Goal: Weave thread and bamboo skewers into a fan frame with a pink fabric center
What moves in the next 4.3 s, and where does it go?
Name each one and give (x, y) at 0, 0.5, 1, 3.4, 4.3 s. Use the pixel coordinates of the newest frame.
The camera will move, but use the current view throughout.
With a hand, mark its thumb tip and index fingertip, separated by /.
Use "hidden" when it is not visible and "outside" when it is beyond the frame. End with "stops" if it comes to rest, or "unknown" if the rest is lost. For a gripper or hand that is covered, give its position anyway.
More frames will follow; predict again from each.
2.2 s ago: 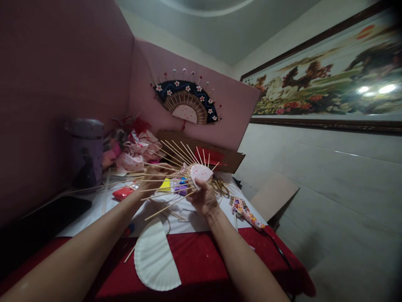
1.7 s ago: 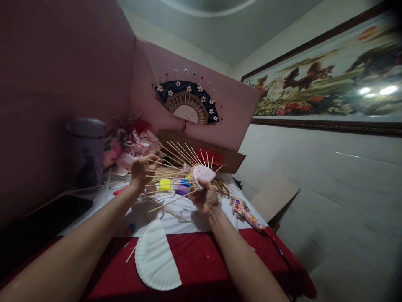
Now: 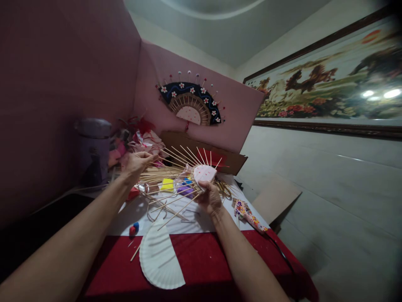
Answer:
bamboo skewer fan frame with pink fabric center: (202, 174) (200, 173) (199, 174) (194, 176) (194, 175)
right hand: (200, 183)/(198, 183) (200, 183)/(200, 185) (199, 185)/(201, 190) (195, 189)/(201, 194) (195, 187)/(196, 188)

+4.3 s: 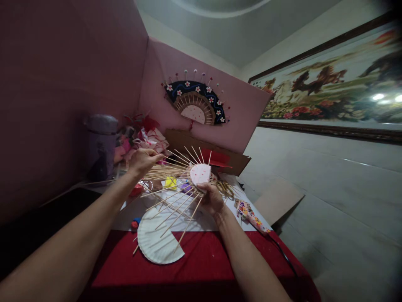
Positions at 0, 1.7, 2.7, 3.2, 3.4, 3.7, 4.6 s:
bamboo skewer fan frame with pink fabric center: (199, 174) (237, 168) (228, 179) (224, 182) (221, 178) (201, 179) (173, 166)
tan twine thread: (155, 178) hidden (238, 232) (236, 234) (237, 223) (217, 228) (186, 214)
right hand: (198, 185)/(199, 187) (220, 171)/(221, 178) (206, 174)/(201, 178) (199, 181)/(197, 179) (197, 180)/(193, 179) (184, 186)/(187, 182) (189, 180)/(181, 188)

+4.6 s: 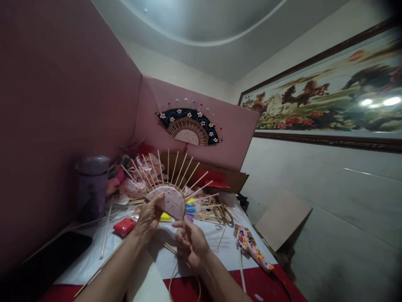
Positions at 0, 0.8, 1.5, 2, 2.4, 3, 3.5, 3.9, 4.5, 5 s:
bamboo skewer fan frame with pink fabric center: (167, 198) (161, 206) (165, 208) (169, 206) (167, 205) (167, 201) (165, 185) (175, 186) (185, 183) (187, 184)
tan twine thread: (180, 256) (182, 234) (183, 239) (182, 238) (179, 246) (175, 248) (169, 239) (166, 231) (171, 227) (171, 226)
left hand: (164, 195)/(161, 191) (159, 194)/(156, 194) (162, 195)/(160, 194) (167, 191)/(162, 191) (168, 187)/(165, 187) (172, 185)/(167, 181) (162, 168)/(160, 168) (174, 170)/(173, 164) (185, 168)/(184, 161) (189, 169)/(188, 164)
right hand: (183, 214)/(175, 224) (188, 231)/(184, 236) (191, 243)/(188, 248) (192, 220)/(186, 215) (164, 188)/(158, 179) (166, 180)/(155, 168) (184, 184)/(181, 184) (178, 168)/(178, 170) (189, 163)/(193, 165) (191, 163)/(189, 165)

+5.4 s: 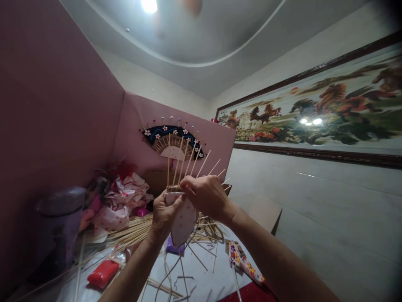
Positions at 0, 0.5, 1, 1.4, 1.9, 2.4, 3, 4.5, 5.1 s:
bamboo skewer fan frame with pink fabric center: (184, 213) (185, 216) (184, 218) (183, 218) (181, 208) (182, 208) (181, 208) (172, 203) (172, 202)
tan twine thread: (171, 268) (169, 270) (168, 272) (167, 272) (171, 272) (171, 273) (170, 273) (179, 262) (182, 264)
left hand: (187, 195)/(182, 194) (191, 198)/(183, 197) (190, 199)/(183, 197) (188, 198)/(181, 192) (179, 191)/(177, 189) (181, 192)/(179, 188) (181, 191)/(177, 187) (168, 185)/(163, 187) (162, 182)/(163, 188)
right hand: (182, 187)/(185, 189) (182, 189)/(185, 189) (182, 189)/(184, 189) (180, 188)/(183, 188) (191, 189)/(190, 190) (190, 192)/(191, 191) (191, 193)/(192, 192) (186, 221)/(189, 226) (188, 220)/(187, 224)

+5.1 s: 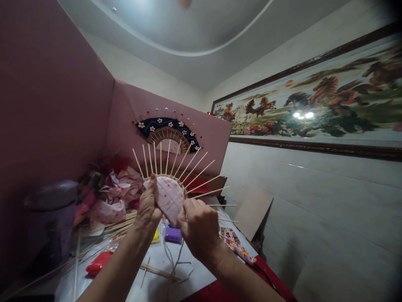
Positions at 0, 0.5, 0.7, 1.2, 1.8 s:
bamboo skewer fan frame with pink fabric center: (169, 194) (169, 182) (161, 183) (157, 184) (157, 185)
tan twine thread: (180, 251) (182, 244) (189, 226) (204, 217) (221, 198)
left hand: (158, 174)/(159, 181) (181, 190)/(179, 186) (172, 186)/(172, 183) (164, 187)/(166, 183) (161, 189)/(164, 184)
right hand: (185, 210)/(184, 214) (188, 203)/(187, 207) (187, 211)/(187, 220) (208, 219)/(210, 230) (229, 200)/(230, 208)

